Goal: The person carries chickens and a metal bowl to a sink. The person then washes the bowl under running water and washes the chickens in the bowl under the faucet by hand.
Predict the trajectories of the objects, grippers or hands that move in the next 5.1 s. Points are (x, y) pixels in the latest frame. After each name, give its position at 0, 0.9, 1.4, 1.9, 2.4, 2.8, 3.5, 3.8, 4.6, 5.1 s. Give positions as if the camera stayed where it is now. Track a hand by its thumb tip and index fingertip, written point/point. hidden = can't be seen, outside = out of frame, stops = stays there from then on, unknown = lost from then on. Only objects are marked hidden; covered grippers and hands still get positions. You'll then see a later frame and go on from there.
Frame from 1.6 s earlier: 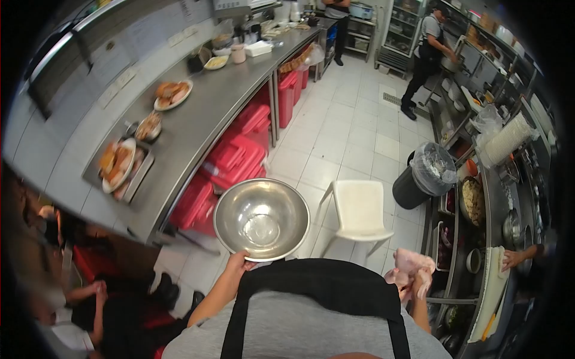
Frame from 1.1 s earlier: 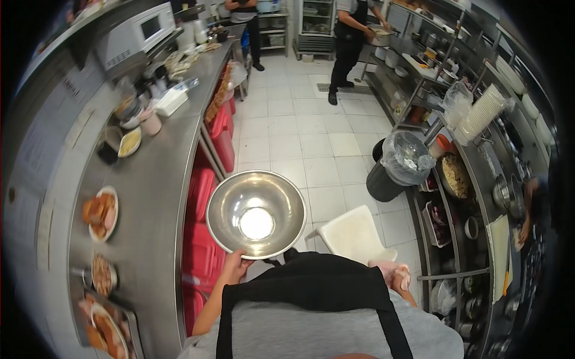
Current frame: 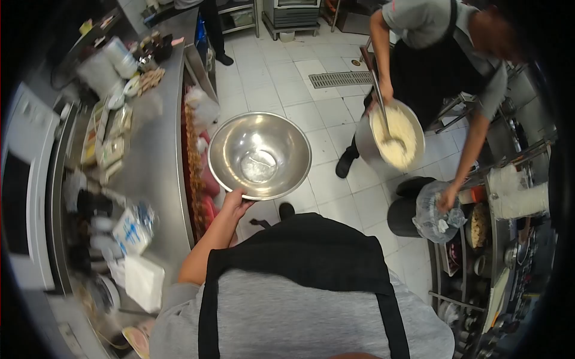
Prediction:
large steel mixing bowl: (260, 156) (276, 24) (305, 9) outside outside outside outside outside outside outside
pale raw whole chicken: hidden hidden (353, 30) outside outside outside outside stops
left hand: (247, 190)/(247, 185) (263, 35)/(264, 37) (293, 13)/(294, 15) outside outside outside outside outside outside outside
right hand: (396, 224)/(396, 225) (375, 74)/(376, 76) (357, 31)/(357, 33) outside outside outside outside outside outside outside

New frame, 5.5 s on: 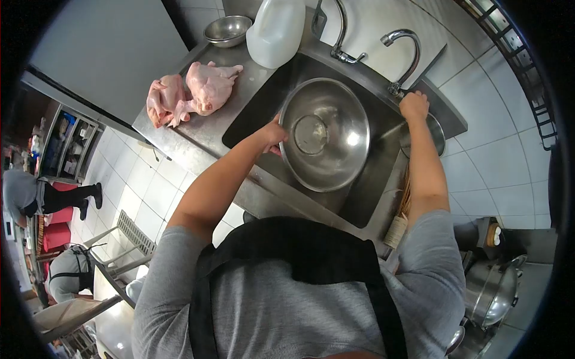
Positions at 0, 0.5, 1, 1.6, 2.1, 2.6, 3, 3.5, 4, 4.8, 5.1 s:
large steel mixing bowl: (324, 135) (322, 143) (326, 141) (333, 135) (305, 126) (303, 110) (299, 89) (271, 79) (297, 125) (302, 140) (316, 146)
green scouring sponge: (424, 138) (424, 138) (424, 138) (424, 138) (424, 138) (424, 138) (424, 138) hidden hidden (316, 102) (267, 124)
left hand: (288, 140)/(289, 116) (292, 140)/(289, 111) (287, 134)/(288, 120) (319, 103)/(319, 96) (277, 106)/(273, 107) (262, 94)/(269, 79) (255, 88)/(278, 64) (223, 87)/(232, 54) (254, 120)/(253, 107) (257, 143)/(256, 118) (263, 147)/(266, 124)
right hand: (408, 100)/(410, 98) (289, 85)/(292, 85) (341, 73)/(338, 76) (337, 68)/(331, 74) (335, 72)/(333, 78) (379, 95)/(379, 96) (352, 85)/(351, 87) (406, 111)/(411, 106) (419, 137)/(420, 133) (324, 103)/(320, 97) (278, 136)/(282, 121)

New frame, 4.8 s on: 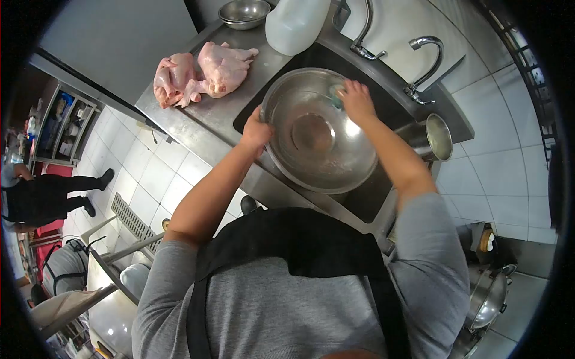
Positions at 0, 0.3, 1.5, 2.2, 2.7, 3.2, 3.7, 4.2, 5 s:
large steel mixing bowl: (319, 131) (332, 139) (335, 140) (342, 124) (342, 117) (351, 131) (340, 103) (361, 117) (361, 115)
green scouring sponge: (338, 95) (287, 112) (291, 123) (440, 142) stops
left hand: (273, 130)/(272, 105) (279, 135)/(282, 112) (285, 145)/(288, 119) (299, 112)/(301, 90) (293, 101)/(290, 94) (351, 90)/(352, 84) (327, 88)/(318, 84) (342, 88)/(336, 84) (336, 97)/(334, 92)
right hand: (342, 96)/(338, 90) (294, 126)/(299, 110) (291, 134)/(298, 119) (448, 122)/(455, 114) (388, 92)/(389, 93) (360, 69)/(356, 67) (368, 71)/(364, 69) (356, 70)/(358, 68) (372, 71)/(372, 70)

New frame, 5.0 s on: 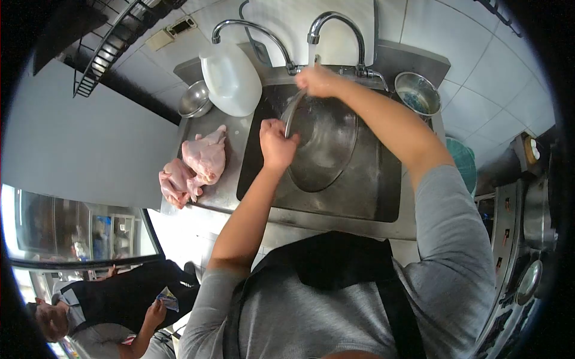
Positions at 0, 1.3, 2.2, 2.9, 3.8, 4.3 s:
large steel mixing bowl: (322, 135) (323, 135) (330, 140) (293, 137) (277, 136) (262, 169)
chrome faucet lever: (381, 79) (381, 79) (381, 79) (381, 79) (372, 73) (356, 74)
left hand: (290, 136)/(283, 134) (280, 136)/(277, 128) (293, 121)/(293, 116) (251, 135)/(247, 126) (253, 138)/(270, 115) (231, 174)/(228, 153)
right hand: (307, 88)/(306, 87) (299, 101)/(300, 108) (297, 59)/(299, 72) (291, 77)/(287, 80) (378, 81)/(375, 77) (355, 84)/(344, 78)

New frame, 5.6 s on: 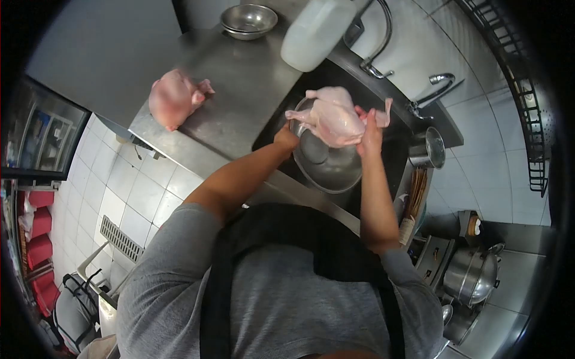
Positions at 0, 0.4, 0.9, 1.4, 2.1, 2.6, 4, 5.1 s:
large steel mixing bowl: (329, 154) (318, 159) (321, 147) stops
pale raw whole chicken: (335, 119) (327, 149) (327, 156) stops
pinkish raw whole chicken: (177, 98) (177, 98) (179, 95) (248, 99) (361, 119) (347, 111) (334, 117) (314, 142)
left hand: (296, 140)/(290, 121) (311, 140)/(297, 126) (176, 104)/(171, 85) (254, 73)/(248, 75) (386, 103)/(376, 98) (367, 101)/(363, 106) (349, 131)/(350, 130) (321, 160)/(319, 148)
right hand: (373, 110)/(363, 112) (350, 147)/(339, 148) (363, 145)/(363, 143) (428, 106)/(435, 99) (378, 116)/(369, 119) (358, 104)/(352, 102) (353, 118)/(354, 111) (343, 142)/(339, 137)

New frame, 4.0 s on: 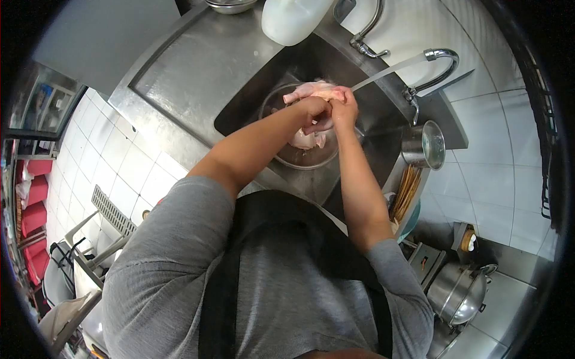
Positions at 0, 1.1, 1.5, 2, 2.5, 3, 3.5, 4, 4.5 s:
pinkish raw whole chicken: (316, 97) (291, 121) (291, 124) (292, 123) (290, 123) (286, 118) (286, 120) (289, 119) (320, 133)
left hand: (329, 113)/(332, 112) (293, 142)/(293, 128) (291, 147)/(295, 134) (289, 148)/(299, 133) (290, 145)/(298, 133) (289, 138)/(294, 120) (289, 141)/(295, 122) (290, 141)/(295, 123) (331, 146)/(333, 129)
right hand: (333, 97)/(335, 89) (316, 122)/(313, 116) (312, 129)/(310, 125) (319, 127)/(319, 124) (308, 126)/(306, 119) (308, 112)/(306, 103) (302, 119)/(296, 109) (314, 110)/(311, 102) (436, 202)/(439, 198)

